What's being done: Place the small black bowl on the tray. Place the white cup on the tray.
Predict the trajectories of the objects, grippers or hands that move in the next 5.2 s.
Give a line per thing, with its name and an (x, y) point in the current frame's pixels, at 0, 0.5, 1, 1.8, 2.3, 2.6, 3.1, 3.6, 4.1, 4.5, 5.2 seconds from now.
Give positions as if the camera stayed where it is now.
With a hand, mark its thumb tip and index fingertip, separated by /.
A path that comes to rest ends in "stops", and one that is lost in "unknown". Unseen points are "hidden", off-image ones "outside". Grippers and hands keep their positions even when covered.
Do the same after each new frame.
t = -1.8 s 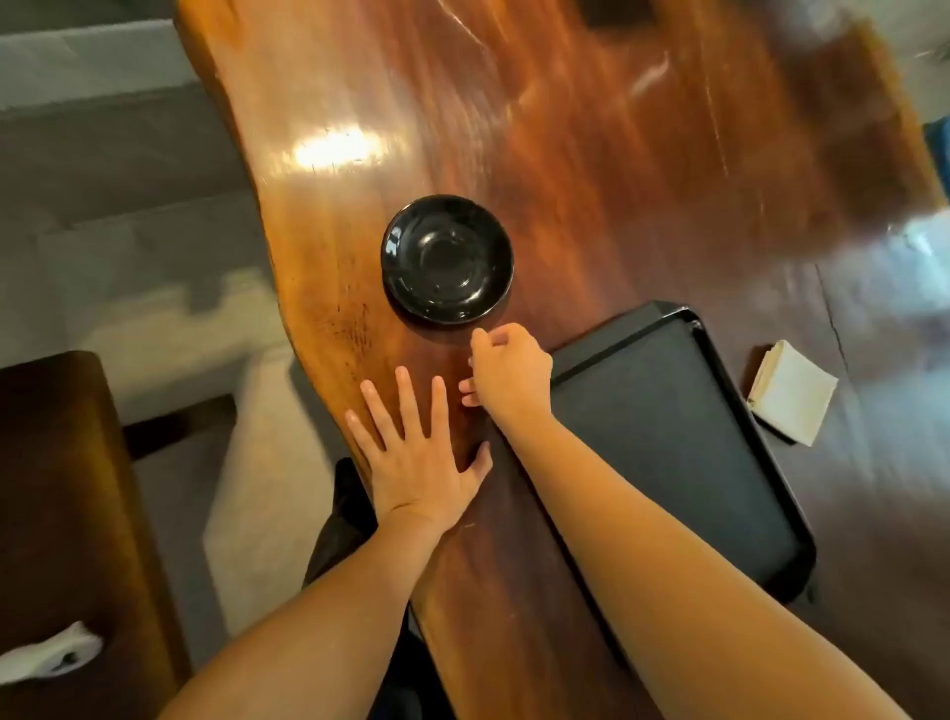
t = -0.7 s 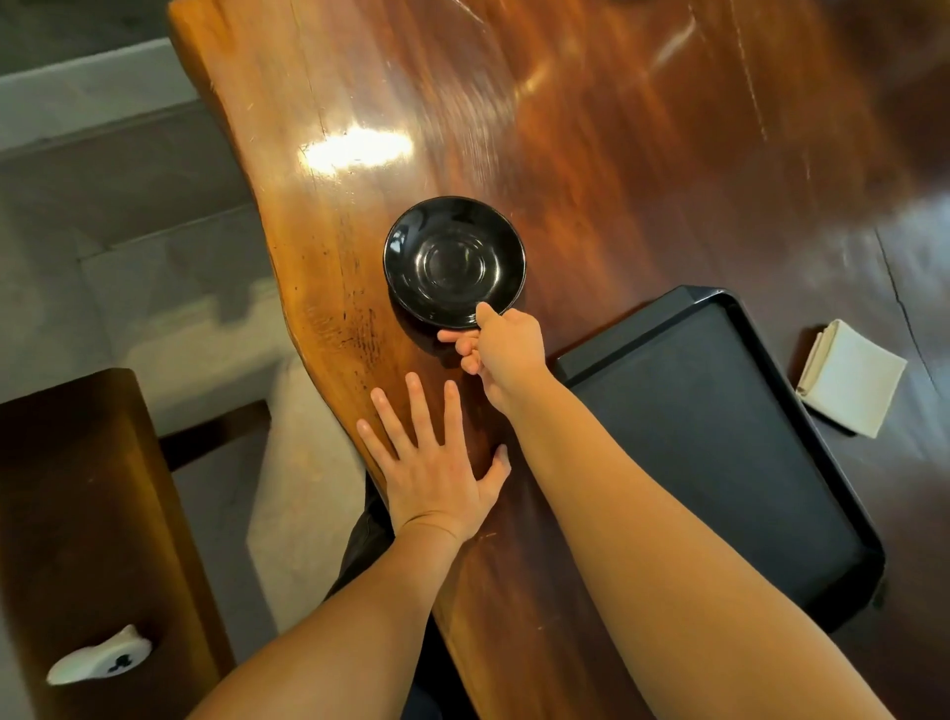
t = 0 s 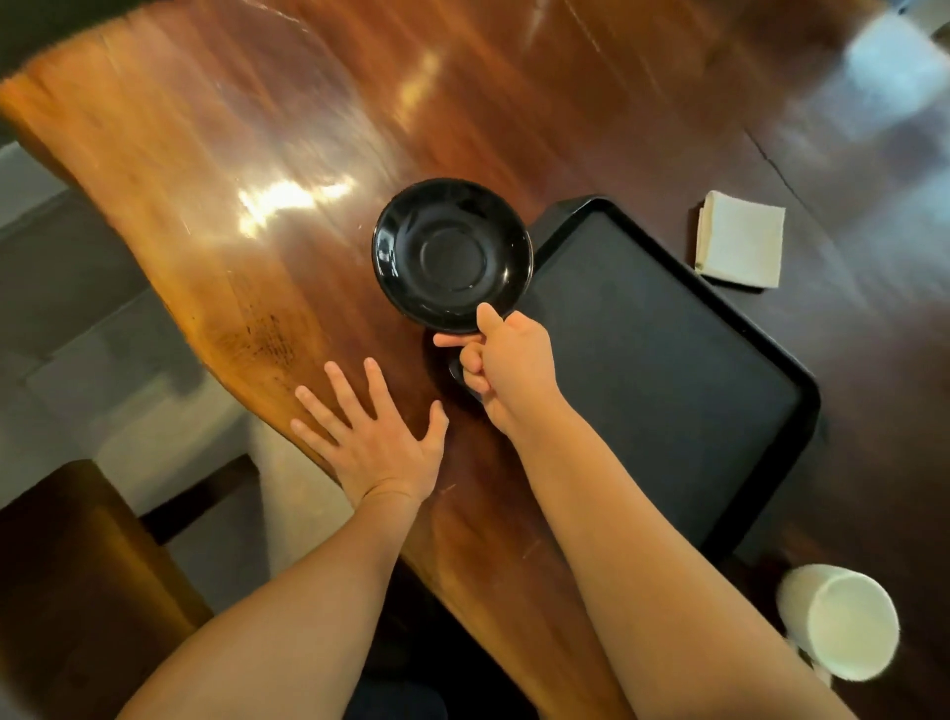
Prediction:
small black bowl: (451, 255) (598, 283) (630, 287) (613, 281) (613, 285) stops
left hand: (435, 404)/(364, 367) (435, 405)/(365, 367) (433, 409)/(364, 371) (434, 407)/(364, 371) (433, 407)/(363, 371) (432, 407)/(363, 370) (439, 413)/(376, 368) (523, 503)/(456, 439) (564, 517)/(493, 458) (564, 524)/(500, 491) (564, 518)/(498, 461)
right hand: (485, 316)/(465, 318) (604, 344)/(582, 338) (619, 343)/(603, 338) (600, 336)/(588, 334) (605, 338)/(594, 341) (606, 337)/(602, 342) (611, 389)/(594, 392) (729, 534)/(711, 528) (866, 695)/(861, 689) (851, 653)/(822, 658) (809, 633)/(791, 633)

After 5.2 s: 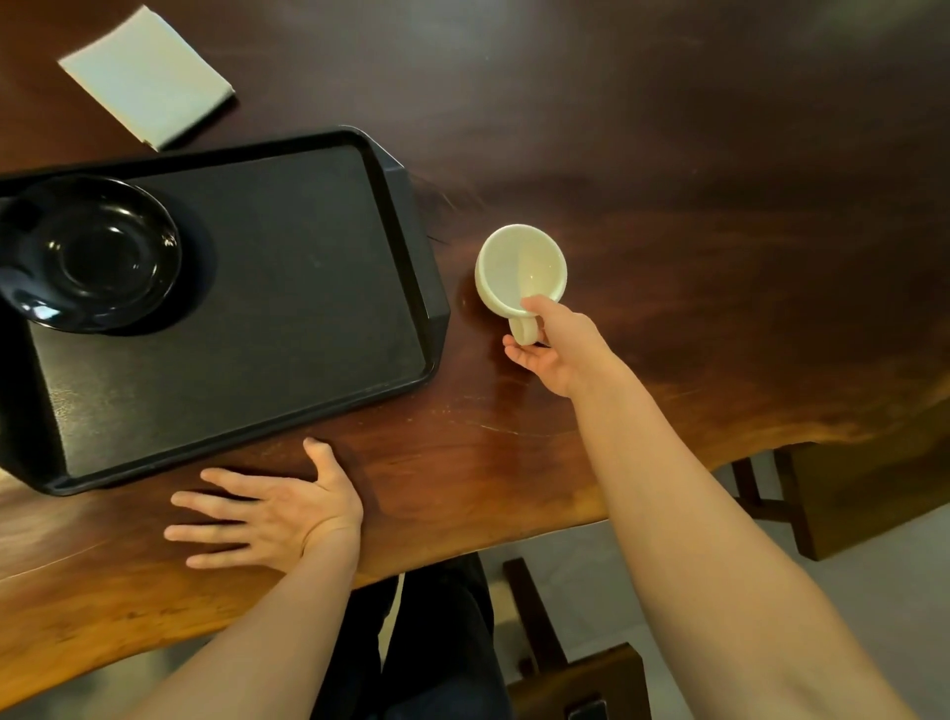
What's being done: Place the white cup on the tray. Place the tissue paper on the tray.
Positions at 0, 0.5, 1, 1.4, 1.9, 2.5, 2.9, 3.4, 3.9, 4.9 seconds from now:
white cup: (521, 272) (510, 291) (477, 231) (380, 196) (313, 199) (309, 202) (306, 209) stops
folded white tissue paper: (147, 77) (147, 77) (147, 77) (147, 77) (147, 77) (147, 77) (147, 77) (147, 77) (147, 77) (125, 80)
right hand: (518, 306)/(527, 312) (499, 324)/(507, 326) (470, 269)/(470, 274) (377, 235)/(384, 245) (308, 233)/(328, 247) (306, 228)/(326, 253) (307, 240)/(335, 258) (318, 229)/(352, 283) (172, 115)/(202, 137) (158, 120)/(172, 90)

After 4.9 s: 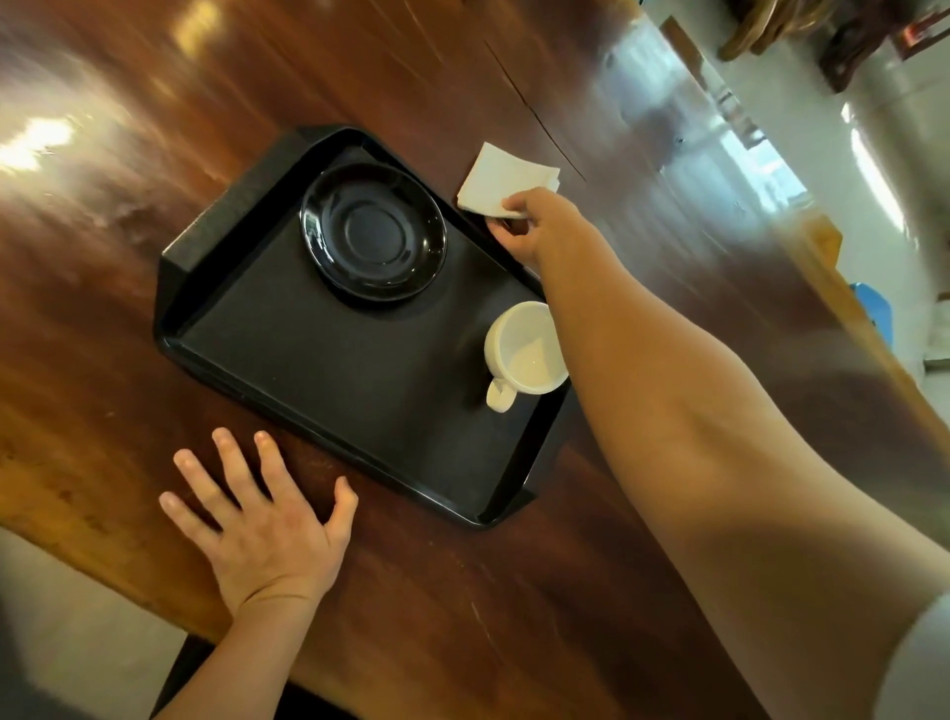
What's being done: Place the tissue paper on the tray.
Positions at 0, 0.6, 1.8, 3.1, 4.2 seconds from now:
white cup: (527, 349) (527, 349) (527, 349) (535, 344) (561, 331)
folded white tissue paper: (506, 181) (433, 285) (396, 388) (392, 395) (392, 395)
right hand: (498, 214)/(519, 206) (413, 330)/(422, 302) (397, 444)/(382, 442) (502, 389)/(491, 390) (532, 387)/(539, 388)

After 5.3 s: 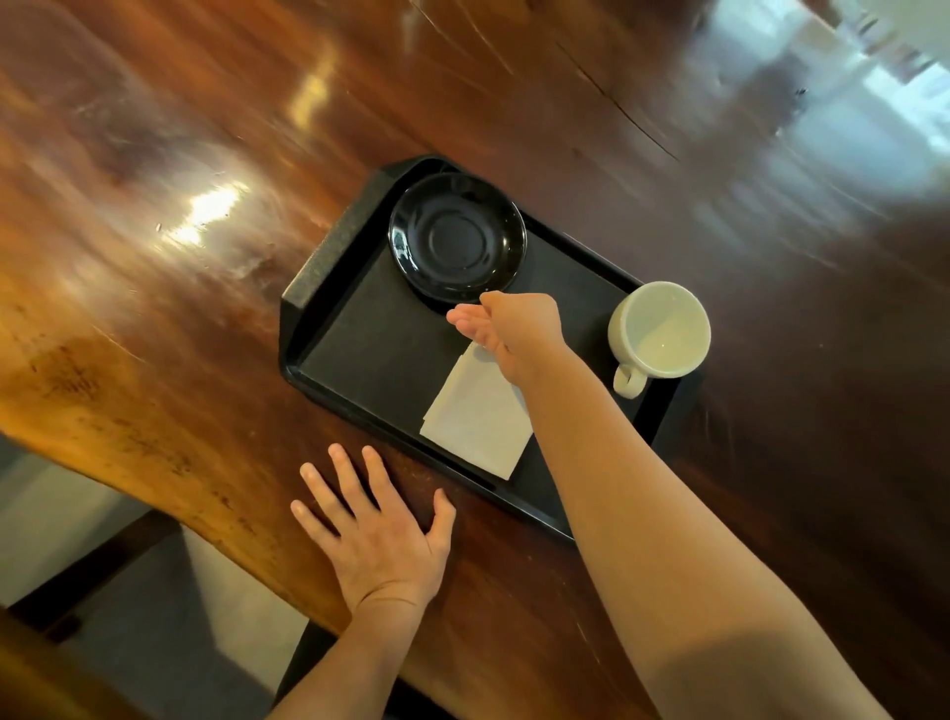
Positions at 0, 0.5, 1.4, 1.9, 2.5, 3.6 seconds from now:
folded white tissue paper: (479, 413) (479, 413) (485, 405) (494, 382) stops
left hand: (440, 486)/(365, 455) (439, 487)/(366, 453) (437, 489)/(362, 452) (437, 490)/(362, 453) (436, 491)/(362, 452) (433, 509)/(364, 453)
right hand: (481, 303)/(474, 304) (525, 346)/(523, 325) (547, 400)/(538, 395) (552, 401)/(556, 383) (544, 427)/(555, 408) (504, 530)/(505, 512)

